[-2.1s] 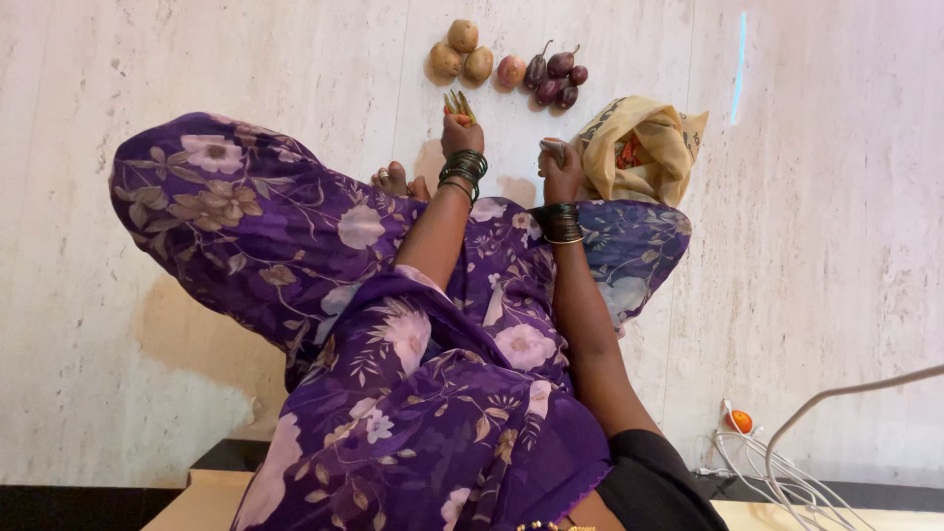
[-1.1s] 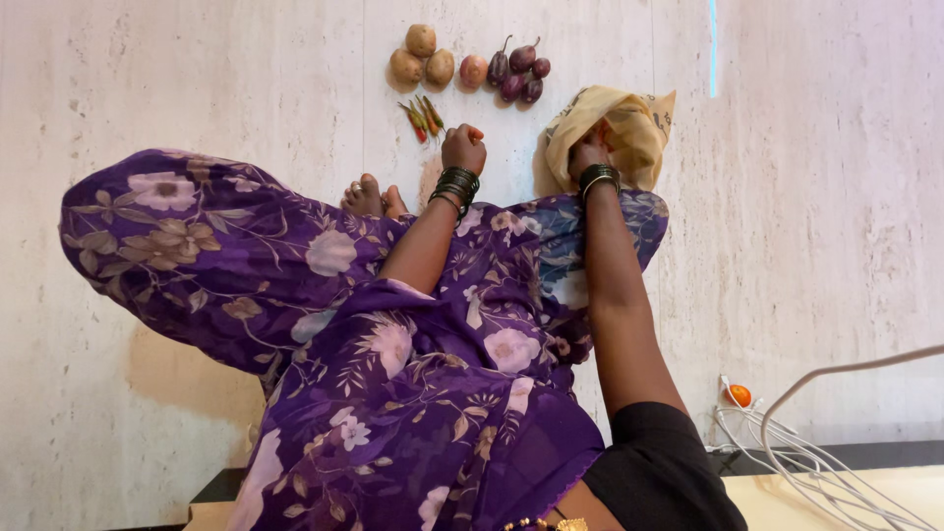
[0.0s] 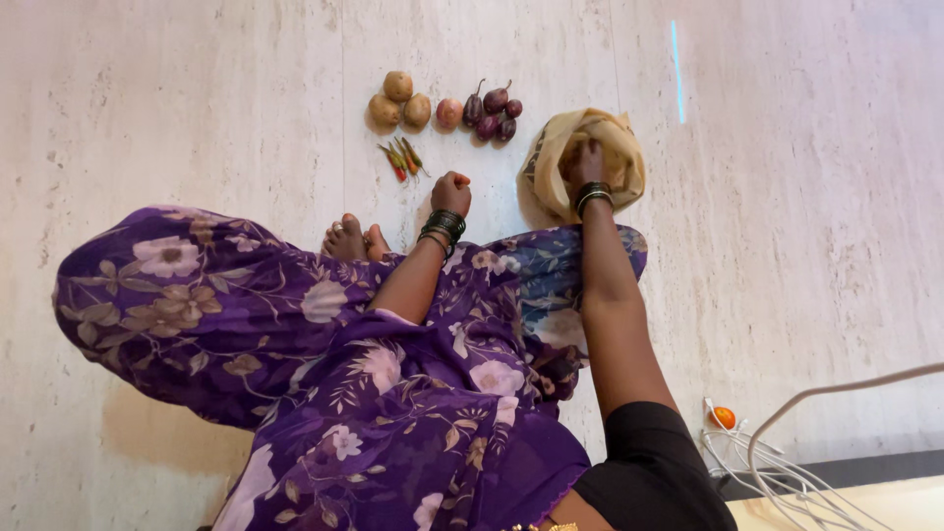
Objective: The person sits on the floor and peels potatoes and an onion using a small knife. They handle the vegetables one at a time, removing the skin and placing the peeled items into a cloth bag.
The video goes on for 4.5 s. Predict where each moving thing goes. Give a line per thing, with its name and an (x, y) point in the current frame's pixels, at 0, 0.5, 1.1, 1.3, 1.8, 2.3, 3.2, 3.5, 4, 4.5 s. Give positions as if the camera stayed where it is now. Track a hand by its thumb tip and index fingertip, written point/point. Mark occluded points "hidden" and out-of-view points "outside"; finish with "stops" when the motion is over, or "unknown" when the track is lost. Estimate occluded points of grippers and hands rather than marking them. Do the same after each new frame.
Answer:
yellow cloth bag: (586, 162) (586, 170) (576, 171) (571, 171) stops
small flat grey scraper: hidden hidden hidden hidden hidden (465, 200) (466, 191) (479, 197) (487, 192) (476, 191)
left hand: (464, 180)/(468, 178) (472, 177)/(476, 174) (475, 179)/(478, 177) (478, 179)/(480, 174) (493, 175)/(509, 186) (451, 179)/(457, 190) (460, 175)/(457, 172) (462, 180)/(460, 175) (457, 171)/(462, 174) (449, 169)/(462, 170)
right hand: (572, 148)/(577, 133) (551, 134)/(548, 131) (544, 162)/(564, 145) (576, 152)/(595, 138) (506, 174)/(503, 172) (470, 201)/(474, 189) (470, 198)/(471, 187) (490, 186)/(486, 174) (505, 181)/(499, 173) (476, 195)/(475, 184)

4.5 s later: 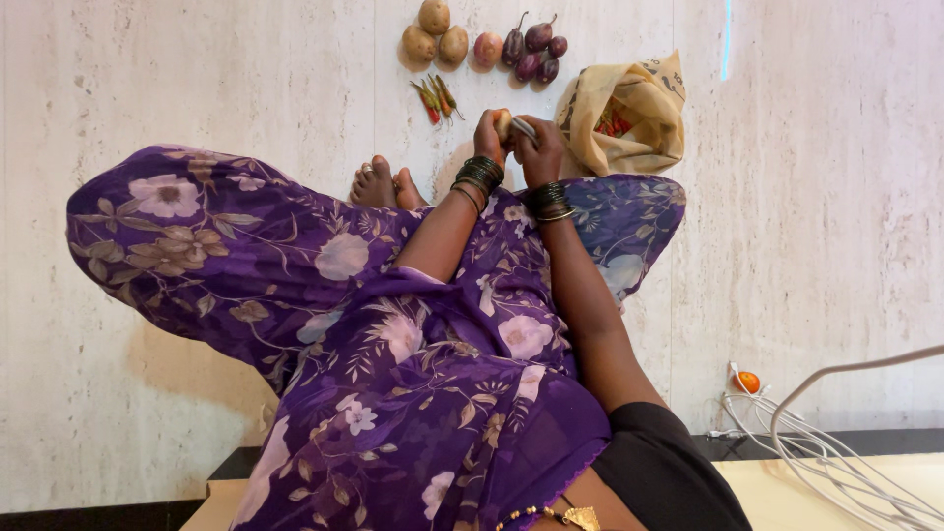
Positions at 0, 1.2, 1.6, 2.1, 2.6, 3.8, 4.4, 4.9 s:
small flat grey scraper: (524, 128) (531, 123) (505, 125) (496, 131) (501, 126) (523, 129) (524, 126) (511, 131)
right hand: (522, 132)/(523, 119) (528, 126)/(529, 110) (513, 137)/(506, 113) (504, 144)/(494, 124) (512, 138)/(503, 115) (526, 134)/(525, 118) (523, 130)/(523, 112) (517, 137)/(510, 116)

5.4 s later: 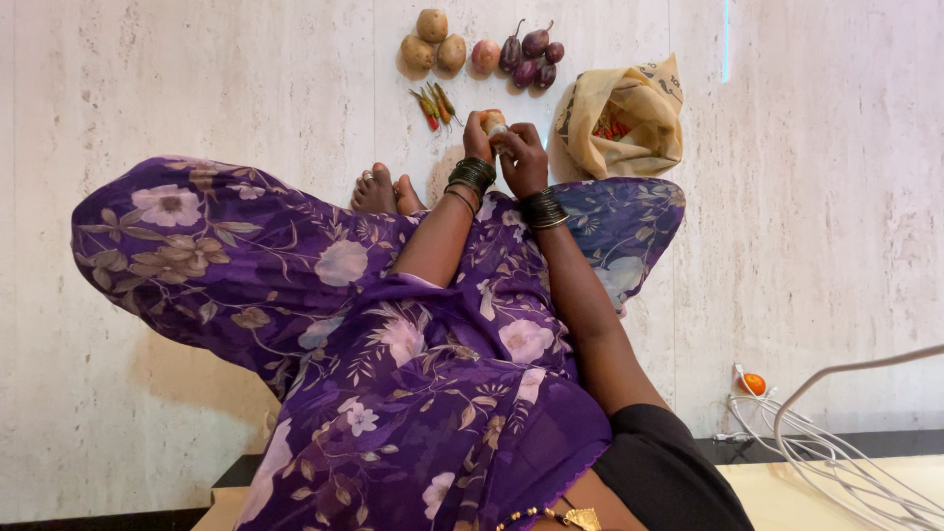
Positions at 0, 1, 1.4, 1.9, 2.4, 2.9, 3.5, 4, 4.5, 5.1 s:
small light brown potato: (494, 124) (505, 124) (506, 126) (503, 130) (495, 124) (492, 123) (492, 121) (518, 120) (525, 116) (511, 123)
small flat grey scraper: (501, 140) (525, 138) (524, 136) (520, 132) (497, 143) (499, 147) (499, 146) (533, 127) (539, 122) (517, 129)
left hand: (482, 101)/(500, 101) (504, 105)/(512, 100) (500, 100)/(511, 101) (498, 101)/(515, 108) (485, 97)/(500, 105) (481, 95)/(493, 106) (476, 93)/(497, 100) (473, 90)/(524, 89) (473, 86)/(531, 88) (481, 89)/(521, 98)
right hand: (506, 152)/(498, 138) (527, 136)/(524, 128) (525, 138)/(521, 126) (521, 139)/(517, 120) (502, 149)/(497, 125) (501, 150)/(497, 125) (504, 151)/(497, 127) (532, 130)/(531, 109) (540, 128)/(540, 106) (524, 142)/(518, 114)

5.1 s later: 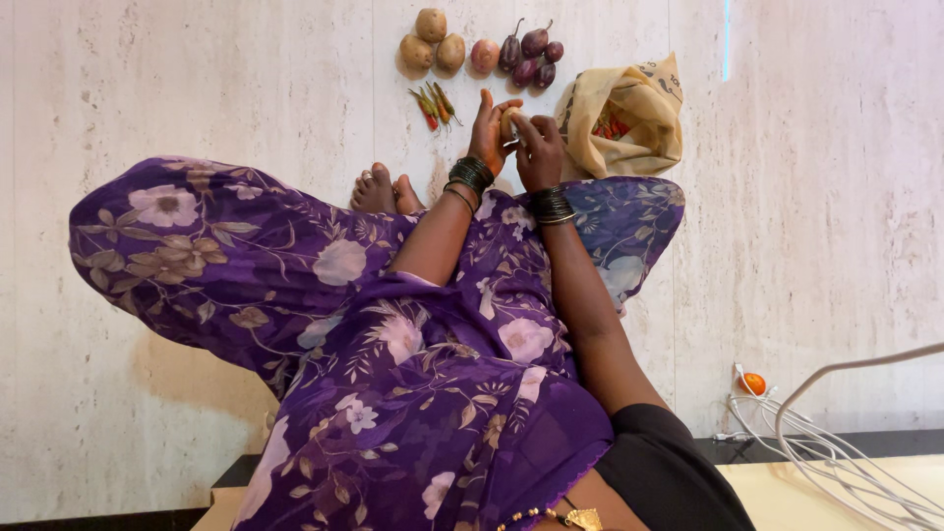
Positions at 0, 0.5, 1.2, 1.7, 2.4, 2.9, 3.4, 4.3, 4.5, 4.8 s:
small light brown potato: (510, 122) (489, 122) (500, 129) (484, 134) (495, 141) (502, 145) (514, 144) (494, 130) (491, 130) (511, 138)
small flat grey scraper: (516, 128) (495, 142) (506, 134) (496, 149) (501, 148) (511, 138) (526, 135) (510, 145) (499, 153) (530, 134)
left hand: (481, 89)/(521, 98) (466, 85)/(496, 97) (484, 87)/(505, 109) (465, 94)/(492, 109) (468, 99)/(482, 120) (480, 99)/(495, 120) (502, 101)/(526, 125) (473, 96)/(501, 108) (468, 96)/(495, 109) (499, 103)/(516, 120)
right hand: (524, 142)/(517, 114) (505, 149)/(496, 128) (515, 142)/(505, 120) (498, 155)/(495, 137) (502, 153)/(494, 136) (515, 144)/(509, 131) (530, 141)/(525, 127) (512, 151)/(505, 135) (504, 156)/(495, 139) (532, 135)/(526, 126)

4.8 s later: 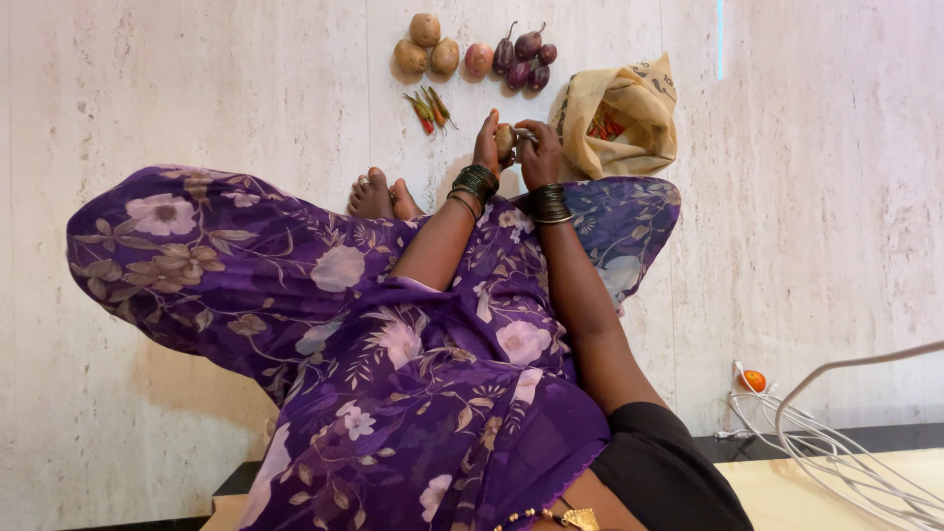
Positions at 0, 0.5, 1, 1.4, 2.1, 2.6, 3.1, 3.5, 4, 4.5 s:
yellow cloth bag: (617, 121) (613, 117) (621, 105) (604, 117) (661, 76) (637, 126) (623, 120) stops
small light brown potato: (504, 139) (500, 136) (499, 138) (502, 142) (503, 142) (508, 144) (499, 136) (498, 130) (502, 132) (488, 122)
small flat grey scraper: (524, 134) hidden hidden hidden hidden hidden (532, 157) (513, 133) (526, 124) (491, 137)
left hand: (492, 104)/(510, 121) (492, 103)/(505, 120) (492, 108)/(504, 124) (499, 107)/(506, 126) (499, 108)/(506, 126) (504, 108)/(511, 126) (490, 113)/(507, 120) (487, 110)/(503, 116) (493, 105)/(509, 122) (476, 98)/(494, 103)
right hand: (525, 135)/(520, 127) (627, 98)/(654, 88) (687, 62)/(699, 73) (659, 78)/(676, 66) (689, 77)/(689, 77) (596, 159)/(603, 153) (539, 138)/(542, 118) (521, 139)/(521, 123) (527, 126)/(531, 116) (496, 141)/(492, 131)

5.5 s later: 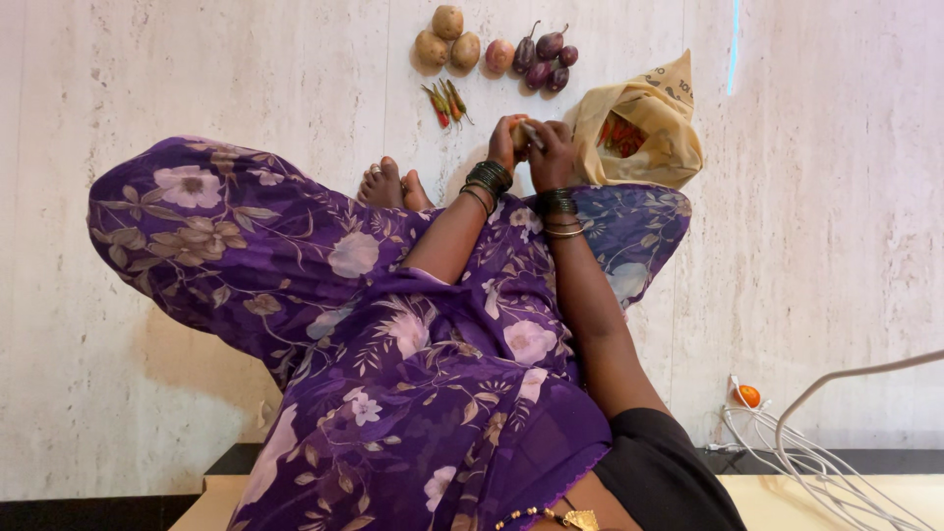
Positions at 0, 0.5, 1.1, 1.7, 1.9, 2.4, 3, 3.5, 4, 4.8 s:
small light brown potato: (519, 136) (524, 140) (519, 137) (519, 137) (516, 133) (520, 134) (521, 135) (512, 127) (503, 125) (510, 135)
small flat grey scraper: (533, 136) (543, 132) (540, 133) (539, 132) (536, 133) (540, 131) (541, 131) (520, 144) (509, 148) (522, 137)
left hand: (512, 107)/(528, 113) (516, 114)/(534, 114) (517, 110)/(528, 123) (513, 109)/(523, 127) (508, 109)/(524, 118) (513, 109)/(525, 124) (512, 109)/(531, 112) (502, 106)/(520, 105) (494, 95)/(506, 100) (503, 105)/(520, 117)
right hand: (534, 141)/(530, 121) (539, 132)/(539, 119) (537, 134)/(535, 120) (538, 135)/(535, 120) (534, 138)/(535, 117) (537, 134)/(535, 115) (538, 133)/(537, 116) (523, 147)/(517, 130) (516, 151)/(505, 135) (528, 143)/(520, 119)

